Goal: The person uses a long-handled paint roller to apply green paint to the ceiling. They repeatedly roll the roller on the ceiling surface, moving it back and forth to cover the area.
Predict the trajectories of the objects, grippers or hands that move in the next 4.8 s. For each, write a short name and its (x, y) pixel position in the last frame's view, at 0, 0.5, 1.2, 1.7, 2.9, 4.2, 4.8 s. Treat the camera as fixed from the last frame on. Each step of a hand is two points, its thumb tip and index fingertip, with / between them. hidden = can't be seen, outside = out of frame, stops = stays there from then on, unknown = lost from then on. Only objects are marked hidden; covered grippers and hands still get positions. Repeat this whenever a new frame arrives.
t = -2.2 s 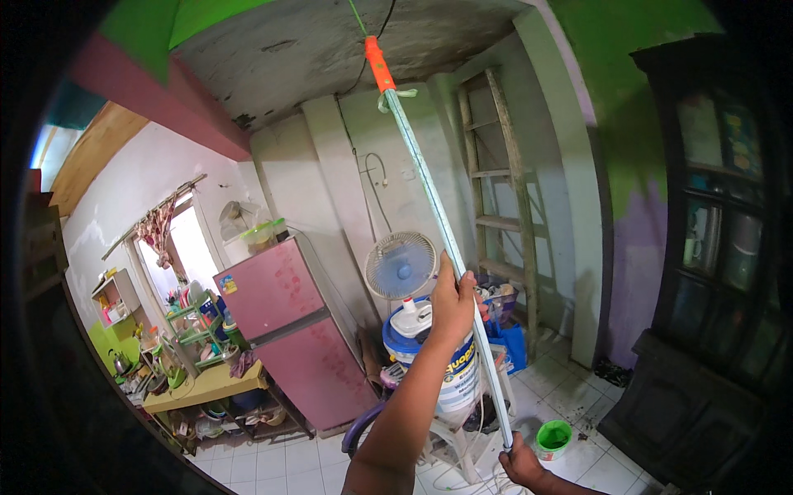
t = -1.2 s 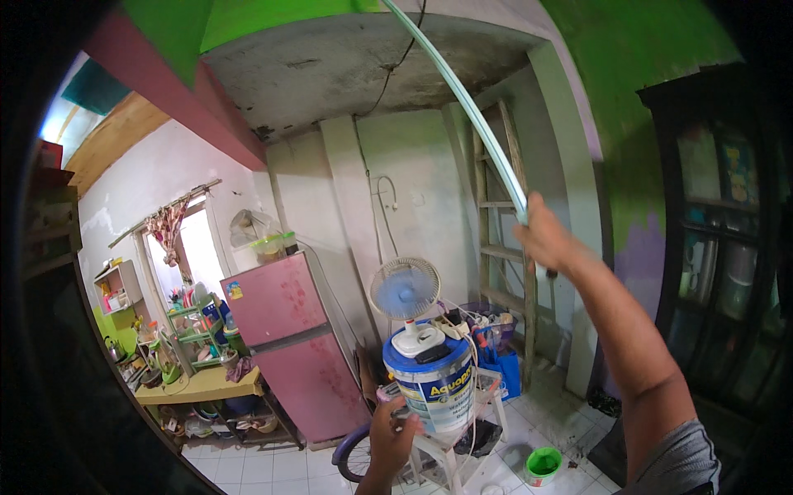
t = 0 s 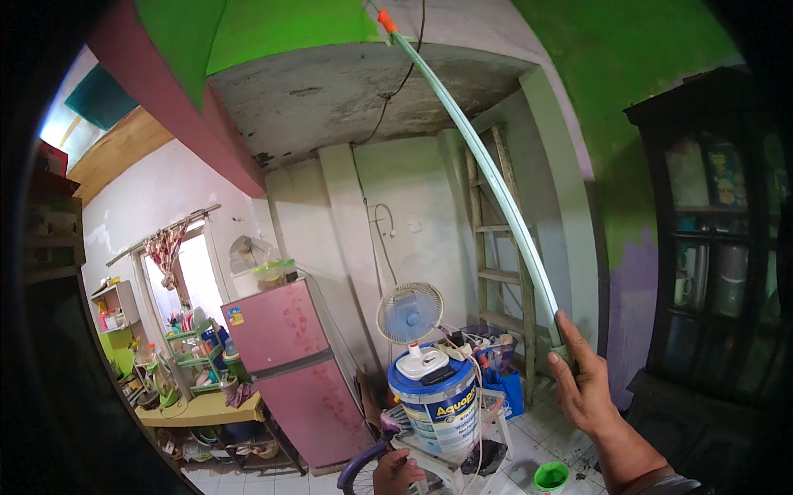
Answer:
long-handled paint roller with orange grip: (471, 139) (435, 77) (439, 51) (500, 183) (446, 73) (457, 112) (495, 232)
left hand: (408, 462)/(404, 453) (411, 464)/(408, 455) (407, 466)/(404, 457) (456, 469)/(455, 461) (437, 475)/(436, 465) (447, 477)/(447, 468) (536, 375)/(536, 360)
right hand: (556, 354)/(565, 310) (498, 191)/(503, 157) (482, 113)/(482, 83) (586, 420)/(600, 370) (505, 185)/(508, 145) (521, 237)/(523, 189) (589, 492)/(601, 460)

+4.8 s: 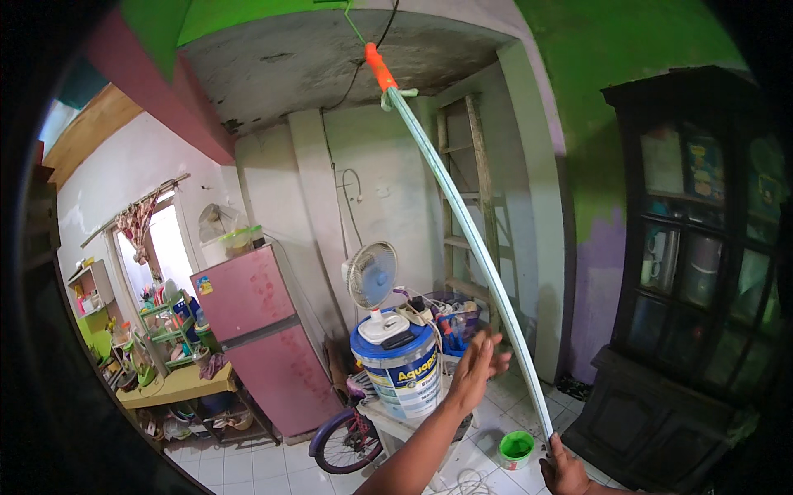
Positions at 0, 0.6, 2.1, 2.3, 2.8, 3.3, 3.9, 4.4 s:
long-handled paint roller with orange grip: (452, 198) (469, 198) (444, 23) (456, 50) (486, 169) (489, 186) (474, 205) (464, 203)
left hand: (486, 342)/(489, 327) (519, 296)/(523, 297) (436, 361)/(429, 347) (460, 358)/(454, 345) (518, 316)/(523, 315) (552, 291)/(548, 288) (532, 314)/(520, 297) (522, 312)/(512, 296)
right hand: (545, 465)/(556, 434) (545, 474)/(558, 444) (474, 78)/(474, 49) (519, 175)/(521, 132) (567, 427)/(586, 384) (564, 448)/(581, 408) (544, 457)/(557, 423) (533, 459)/(546, 423)

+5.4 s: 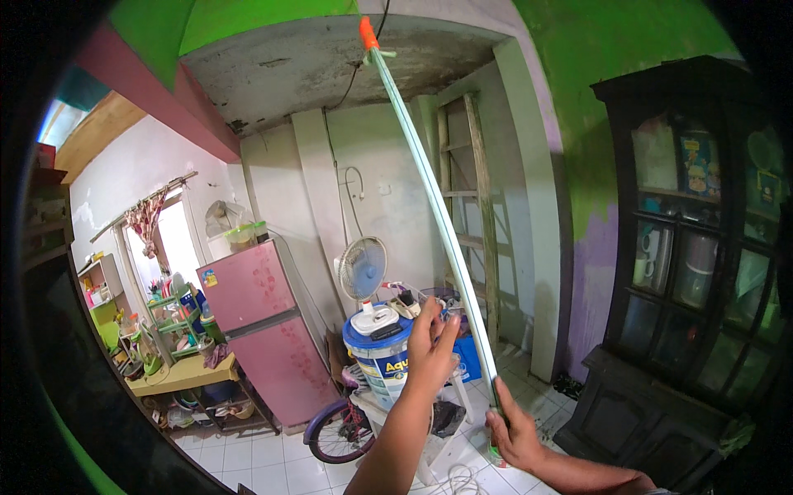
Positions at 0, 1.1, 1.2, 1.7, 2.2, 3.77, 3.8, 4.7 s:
long-handled paint roller with orange grip: (428, 179) (386, 31) (385, 35) (441, 134) (463, 188) (444, 110) (447, 119) (447, 203)
left hand: (454, 320)/(434, 298) (342, 351)/(343, 341) (343, 350)/(344, 342) (415, 331)/(417, 323) (483, 255)/(496, 255) (429, 292)/(431, 286) (432, 290)/(434, 286) (473, 243)/(476, 236)
right hand: (490, 419)/(498, 383) (399, 55)/(410, 39) (402, 65)/(412, 46) (500, 325)/(512, 282) (540, 438)/(553, 407) (495, 225)/(500, 184) (500, 249)/(506, 206) (531, 446)/(543, 420)

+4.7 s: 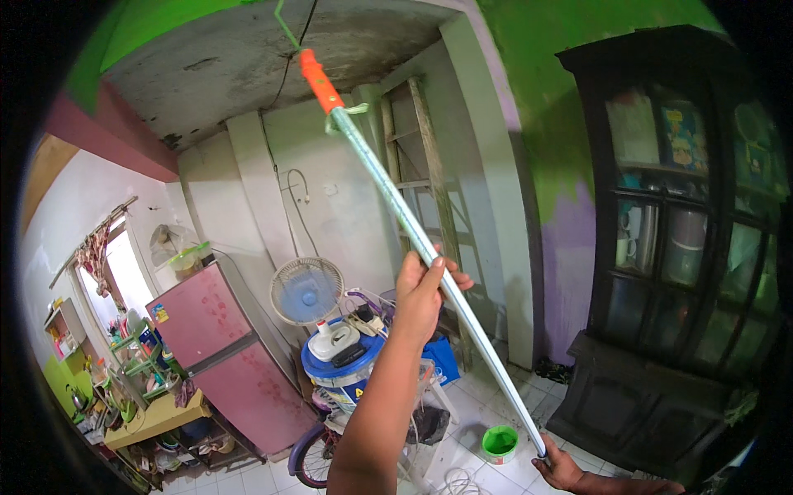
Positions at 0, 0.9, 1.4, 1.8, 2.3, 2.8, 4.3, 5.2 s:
long-handled paint roller with orange grip: (396, 204) (438, 412) (565, 450) (596, 439) (594, 464) (591, 468) (554, 441) (594, 449)
left hand: (437, 258)/(440, 246) (494, 458)/(490, 448) (570, 461)/(567, 448) (598, 443)/(598, 439) (569, 479)/(572, 478) outside (450, 488)/(451, 492) (491, 492)/outside
right hand: (535, 466)/(542, 436) (526, 494)/(537, 492) outside outside outside (651, 490)/(657, 486) (597, 444)/(599, 444) (655, 456)/(659, 444)

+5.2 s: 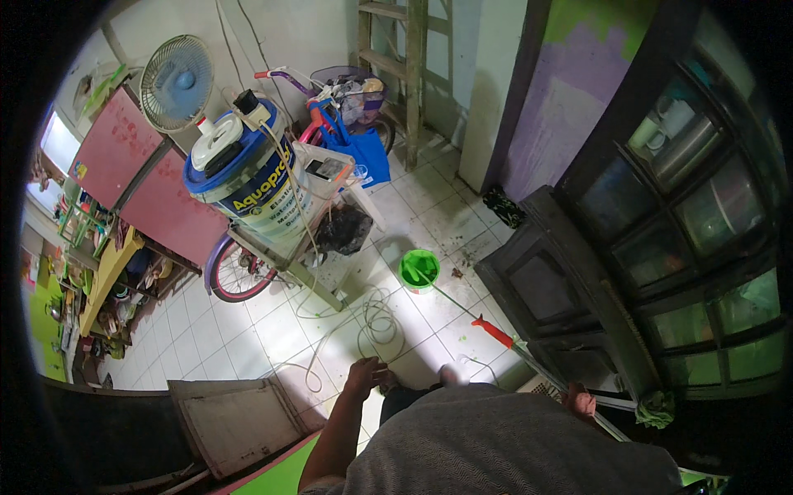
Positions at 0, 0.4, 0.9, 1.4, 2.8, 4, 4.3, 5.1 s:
long-handled paint roller with orange grip: (508, 343) (515, 337) (516, 341) (516, 341) (515, 341) (505, 353) (504, 354) (498, 359)
left hand: (376, 358)/(379, 359) (377, 356)/(381, 358) (383, 356)/(385, 356) (386, 356)/(387, 357) (392, 355)/(393, 356) (394, 355)/(394, 355) stops
right hand: (562, 398)/(572, 386) (568, 396)/(578, 386) (571, 400)/(581, 387) (570, 402)/(579, 388) (568, 404)/(579, 391) (554, 408)/(559, 403) (554, 412)/(557, 411) (549, 408)/(552, 410)

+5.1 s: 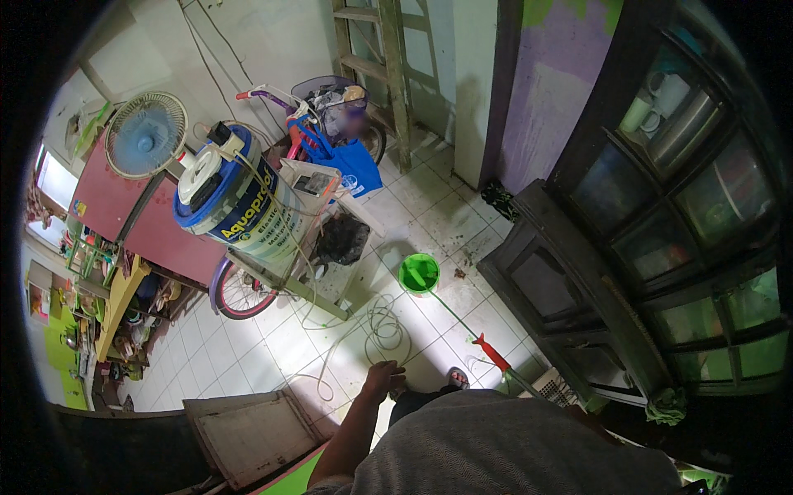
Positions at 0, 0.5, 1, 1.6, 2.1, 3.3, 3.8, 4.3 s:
long-handled paint roller with orange grip: (501, 363) (501, 361) (500, 357) (497, 360) (486, 364) (595, 204) hidden hidden
left hand: (394, 362)/(396, 362) (396, 360)/(399, 361) (399, 362)/(401, 363) (400, 370)/(403, 370) (372, 391)/(377, 390) (484, 407)/(493, 387) (554, 343)/(549, 325) unknown
right hand: (554, 410)/(558, 411) (553, 409)/(557, 411) (550, 407)/(556, 410) (545, 412)/(552, 417) (526, 420)/(534, 430) (546, 415)/(552, 409) (620, 222)/(614, 224) (543, 230)/(518, 152)

